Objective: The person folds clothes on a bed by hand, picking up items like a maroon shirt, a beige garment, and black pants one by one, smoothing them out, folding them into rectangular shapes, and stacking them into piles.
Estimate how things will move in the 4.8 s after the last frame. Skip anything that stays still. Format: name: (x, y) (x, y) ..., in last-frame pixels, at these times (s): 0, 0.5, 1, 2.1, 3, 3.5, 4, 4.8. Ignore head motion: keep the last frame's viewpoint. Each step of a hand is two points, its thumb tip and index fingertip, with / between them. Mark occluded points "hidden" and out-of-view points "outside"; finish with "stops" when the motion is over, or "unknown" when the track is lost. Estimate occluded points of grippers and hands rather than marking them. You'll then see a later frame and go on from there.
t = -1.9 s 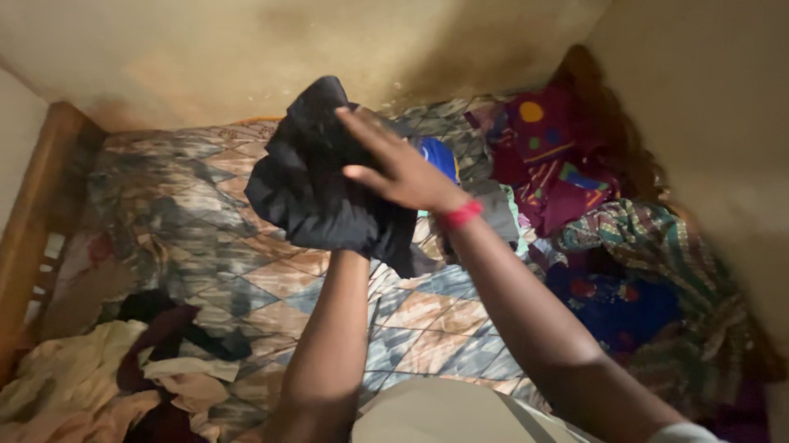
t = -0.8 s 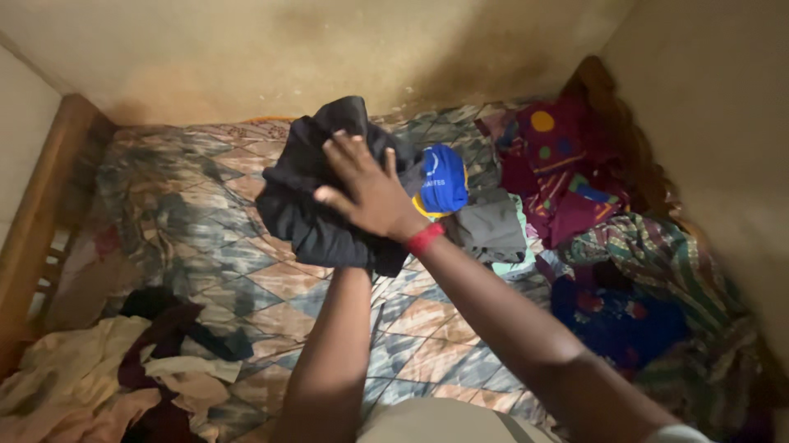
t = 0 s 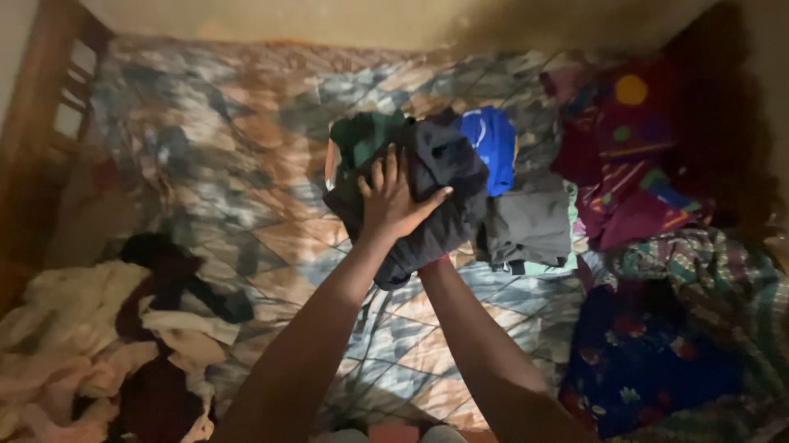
black pants: (413, 197) (394, 151) (401, 143) stops
maroon long-sleeved shirt: (145, 330) (145, 330) (145, 330) (145, 330) (166, 350) (153, 308) (152, 245) (327, 200)
left hand: (451, 196)/(404, 147) (362, 169)/(359, 164) (322, 235)/(287, 206) (146, 389)/(81, 398) (161, 391)/(102, 385) (197, 342)/(154, 326) (192, 296)/(189, 304) (166, 91)/(197, 85)
right hand: (437, 189)/(404, 164) (371, 169)/(374, 142) (338, 199)/(350, 158) (139, 391)/(103, 358) (148, 335)/(150, 334) (130, 275)/(114, 286) (88, 160)/(79, 154) (347, 200)/(351, 181)

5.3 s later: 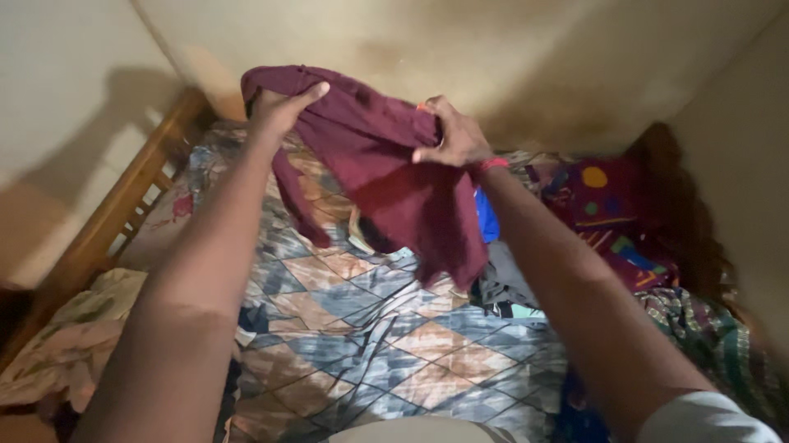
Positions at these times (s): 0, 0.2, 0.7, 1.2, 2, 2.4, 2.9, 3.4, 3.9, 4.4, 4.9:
maroon long-sleeved shirt: (388, 172) (379, 179) (429, 194) (409, 225) (400, 251) (398, 335) (391, 333) (391, 333) (391, 333) (378, 321) (372, 317)
left hand: (321, 89)/(306, 92) (325, 135)/(296, 135) (407, 155)/(388, 152) (368, 175)/(358, 156) (328, 252)/(330, 240) (378, 402)/(360, 359) (392, 305)/(373, 271) (384, 267)/(372, 237) (407, 256)/(402, 231) (404, 276)/(397, 254) (440, 240)/(439, 246)
right hand: (422, 146)/(432, 107) (443, 135)/(432, 122) (463, 135)/(448, 108) (503, 162)/(502, 156) (487, 256)/(480, 246) (468, 390)/(471, 360) (463, 308)/(480, 277) (447, 268)/(464, 245) (455, 252)/(469, 236) (465, 270)/(473, 262) (437, 256)/(442, 247)

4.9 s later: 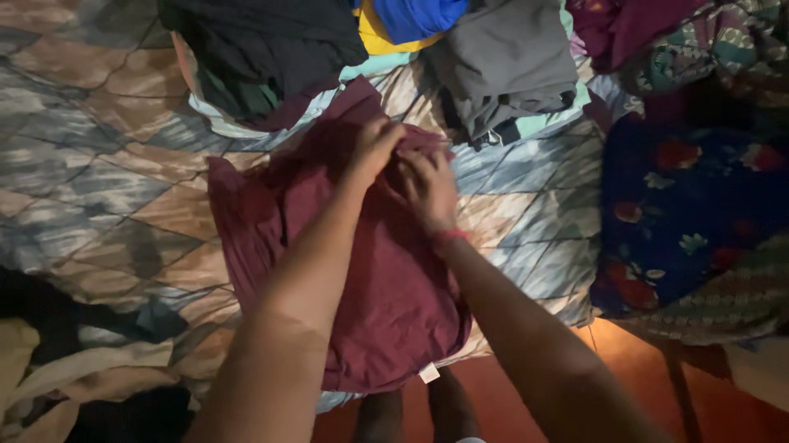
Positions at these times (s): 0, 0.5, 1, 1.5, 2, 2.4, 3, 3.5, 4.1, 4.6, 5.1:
maroon long-sleeved shirt: (351, 246) (345, 239) (351, 242) (350, 246) (364, 250) (364, 247) (359, 248) (396, 221) (360, 217) (370, 215) (352, 209)
left hand: (398, 128)/(400, 132) (366, 100)/(353, 98) (325, 87)/(312, 67) (397, 165)/(377, 149) (400, 165)/(384, 148) (336, 94)/(325, 88) (389, 141)/(391, 142) (365, 71)/(368, 69) (277, 152)/(279, 143) (245, 189)/(218, 195) (194, 146)/(196, 159)
right hand: (404, 175)/(407, 153) (429, 273)/(437, 260) (492, 324)/(475, 304) (488, 329)/(476, 313) (496, 326)/(491, 312) (517, 304)/(509, 295) (498, 306)/(500, 293) (568, 288)/(566, 275) (433, 333)/(424, 321) (364, 323)/(351, 291) (336, 316)/(320, 268)

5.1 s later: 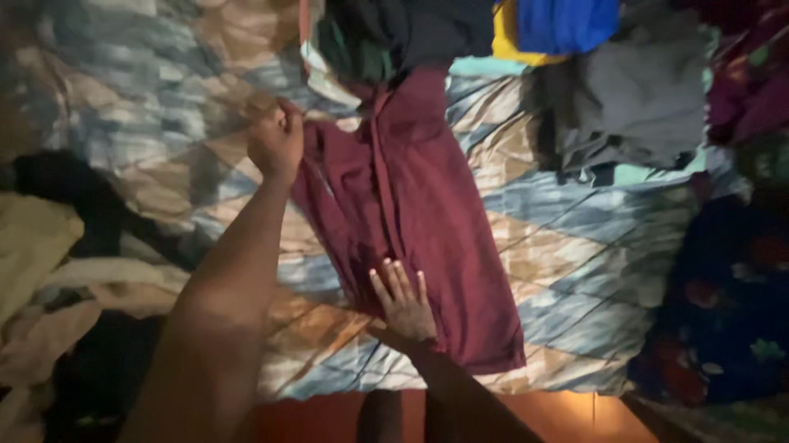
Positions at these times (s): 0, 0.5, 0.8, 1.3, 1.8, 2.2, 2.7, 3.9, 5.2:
maroon long-sleeved shirt: (413, 221) (428, 209) (425, 209) (436, 223) (436, 223) (443, 216) (438, 222) (406, 191) (396, 224)
left hand: (297, 109)/(291, 121) (379, 39)/(367, 43) (384, 62)/(374, 64) (439, 178)/(406, 144) (429, 235)/(402, 170) (430, 240)/(406, 171) (435, 263)/(418, 199) (437, 217)/(412, 168) (334, 271)/(321, 249)
right hand: (369, 323)/(372, 271) (416, 303)/(403, 267) (442, 305)/(430, 272) (468, 324)/(477, 287) (456, 367)/(463, 305) (504, 349)/(478, 322) (483, 255)/(461, 256) (455, 250)/(429, 229) (375, 265)/(368, 209)

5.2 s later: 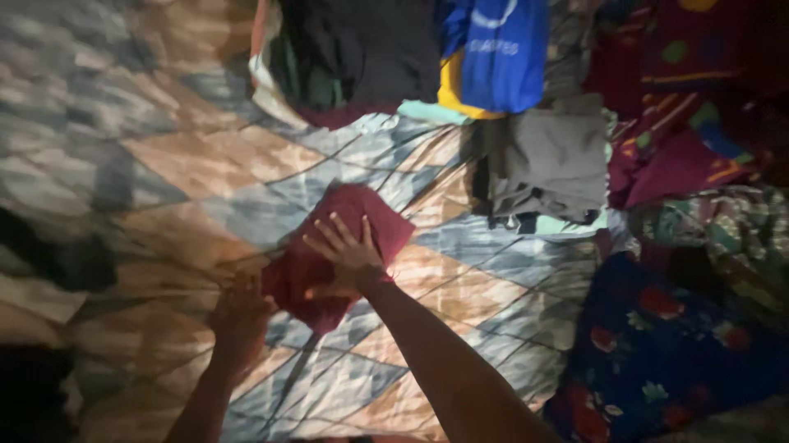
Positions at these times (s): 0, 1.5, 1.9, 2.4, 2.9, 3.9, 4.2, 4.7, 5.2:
black pants: (370, 52) (370, 52) (370, 52) (370, 52) (370, 52) (370, 52) (316, 12) (356, 21) (356, 21)
maroon long-sleeved shirt: (339, 256) (380, 307) (585, 144) (493, 63) (516, 58) stops
left hand: (268, 301)/(256, 277) (350, 297)/(349, 280) (337, 273)/(337, 248) (333, 278)/(322, 258) (429, 138)/(436, 38) (382, 72)/outside (326, 57)/outside (348, 47)/outside (318, 47)/outside
right hand: (315, 297)/(311, 238) (409, 323)/(377, 315) (639, 180)/(633, 139) (459, 65)/(478, 4) (459, 68)/(480, 8) (455, 75)/(485, 11) (457, 63)/outside (442, 49)/outside (489, 43)/outside

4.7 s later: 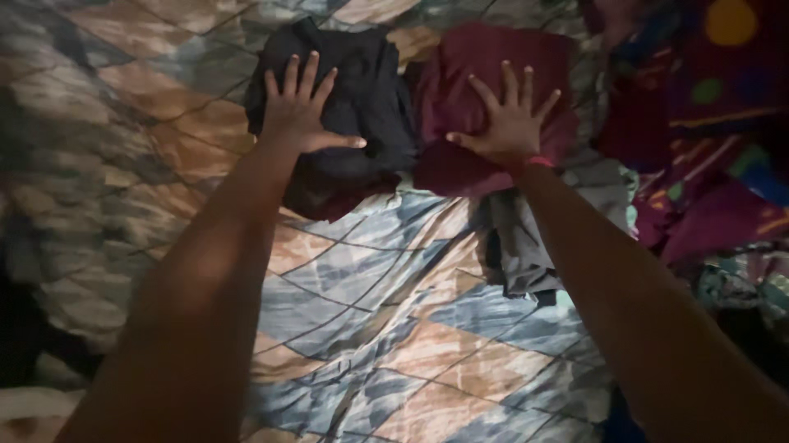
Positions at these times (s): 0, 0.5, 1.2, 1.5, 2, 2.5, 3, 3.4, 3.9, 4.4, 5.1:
peach-beige garment: hidden outside outside outside outside outside (311, 269) (438, 276) (455, 305) (433, 301) (495, 222)
left hand: (360, 145)/(336, 66) (332, 161)/(277, 99) outside outside outside unknown
right hand: (450, 139)/(475, 78) (497, 138)/(509, 80) (81, 437)/(40, 374) outside outside outside (520, 47)/(481, 79) (646, 121)/(572, 140) outside/(649, 197) (701, 230)/(706, 209) unknown

